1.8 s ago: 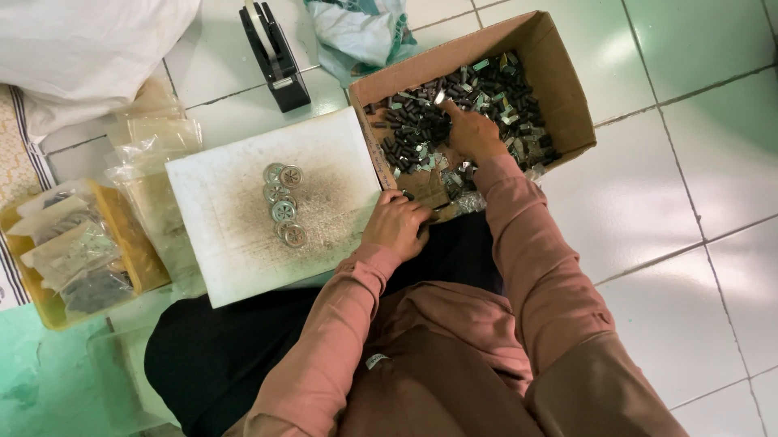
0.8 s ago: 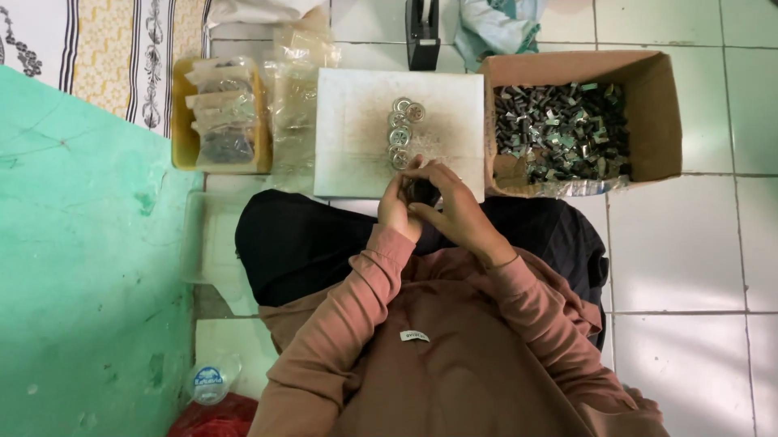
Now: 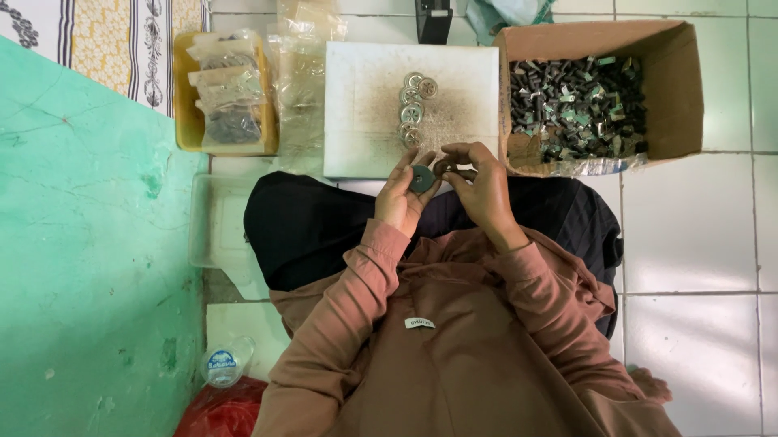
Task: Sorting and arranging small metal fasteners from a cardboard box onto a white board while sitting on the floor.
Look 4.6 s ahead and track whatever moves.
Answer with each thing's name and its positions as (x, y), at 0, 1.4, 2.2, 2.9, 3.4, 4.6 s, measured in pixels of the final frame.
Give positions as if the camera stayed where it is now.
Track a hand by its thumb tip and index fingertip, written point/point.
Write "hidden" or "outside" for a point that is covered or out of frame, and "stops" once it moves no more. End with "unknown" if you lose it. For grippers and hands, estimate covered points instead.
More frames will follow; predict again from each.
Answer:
dark gray metal disc: (421, 180) (399, 132) (392, 146) (385, 149) (383, 150) (436, 125)
copper-colored round metal fastener: (445, 168) (431, 99) stops
silver round metal fastener: hidden hidden (417, 125) (442, 114) (427, 116) (427, 116)
left hand: (409, 167)/(417, 149) (394, 132)/(399, 116) (390, 144)/(399, 123) (384, 137)/(387, 111) (356, 126)/(382, 109) (373, 126)/(394, 113)
right hand: (444, 173)/(445, 145) (419, 126)/(422, 120) (398, 135)/(410, 119) (431, 114)/(441, 105) (375, 165)/(381, 142) (442, 123)/(444, 114)

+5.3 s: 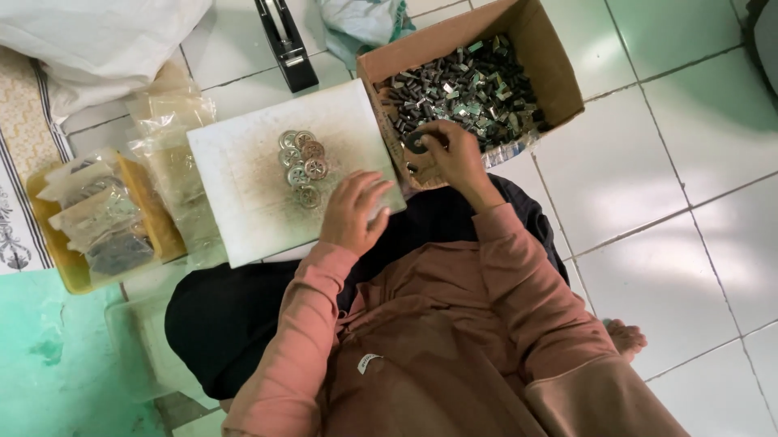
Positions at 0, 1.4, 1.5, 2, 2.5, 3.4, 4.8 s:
dark gray metal disc: (416, 142) (461, 133) (461, 133) hidden hidden hidden hidden
left hand: (388, 205)/(391, 179) (417, 196)/(420, 180) (417, 197)/(420, 178) (417, 199)/(418, 182) (417, 201)/(417, 183) (414, 202)/(412, 185) (300, 206)/(268, 185)
right hand: (422, 138)/(418, 129) (473, 85)/(472, 61) (458, 77)/(455, 50) (467, 142)/(467, 131) (460, 106)/(462, 98) (450, 115)/(460, 100) (326, 187)/(320, 174)

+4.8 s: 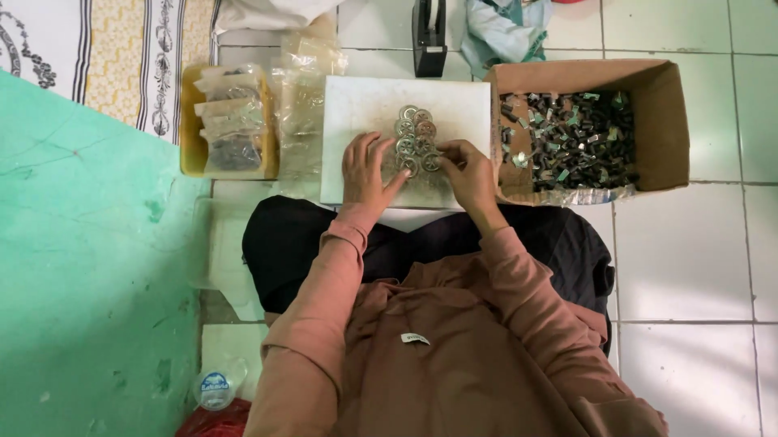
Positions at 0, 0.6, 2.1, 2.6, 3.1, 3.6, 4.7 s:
left hand: (408, 170)/(392, 140) (406, 175)/(392, 156) (406, 175)/(393, 159) stops
right hand: (437, 161)/(438, 148) (423, 158)/(429, 148) (421, 170)/(426, 151) (422, 161)/(424, 141) (414, 166)/(410, 151) (423, 174)/(426, 151) (429, 142)/(427, 123)

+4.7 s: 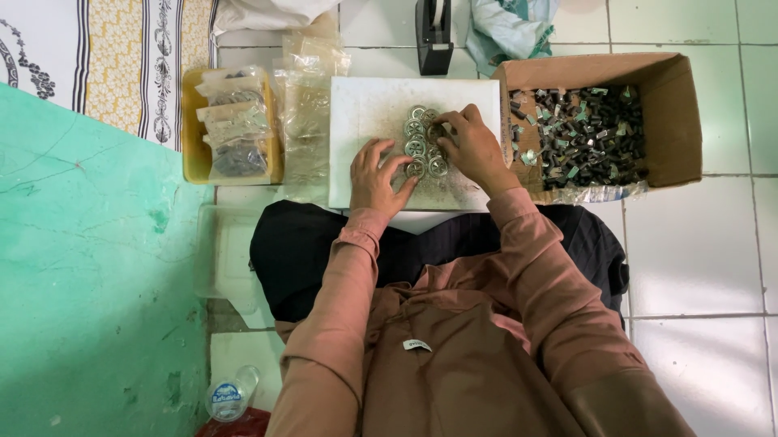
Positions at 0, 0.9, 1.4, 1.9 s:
right hand: (440, 141)/(437, 122) (447, 132)/(451, 112) (451, 149)/(453, 137) (452, 149)/(451, 140)

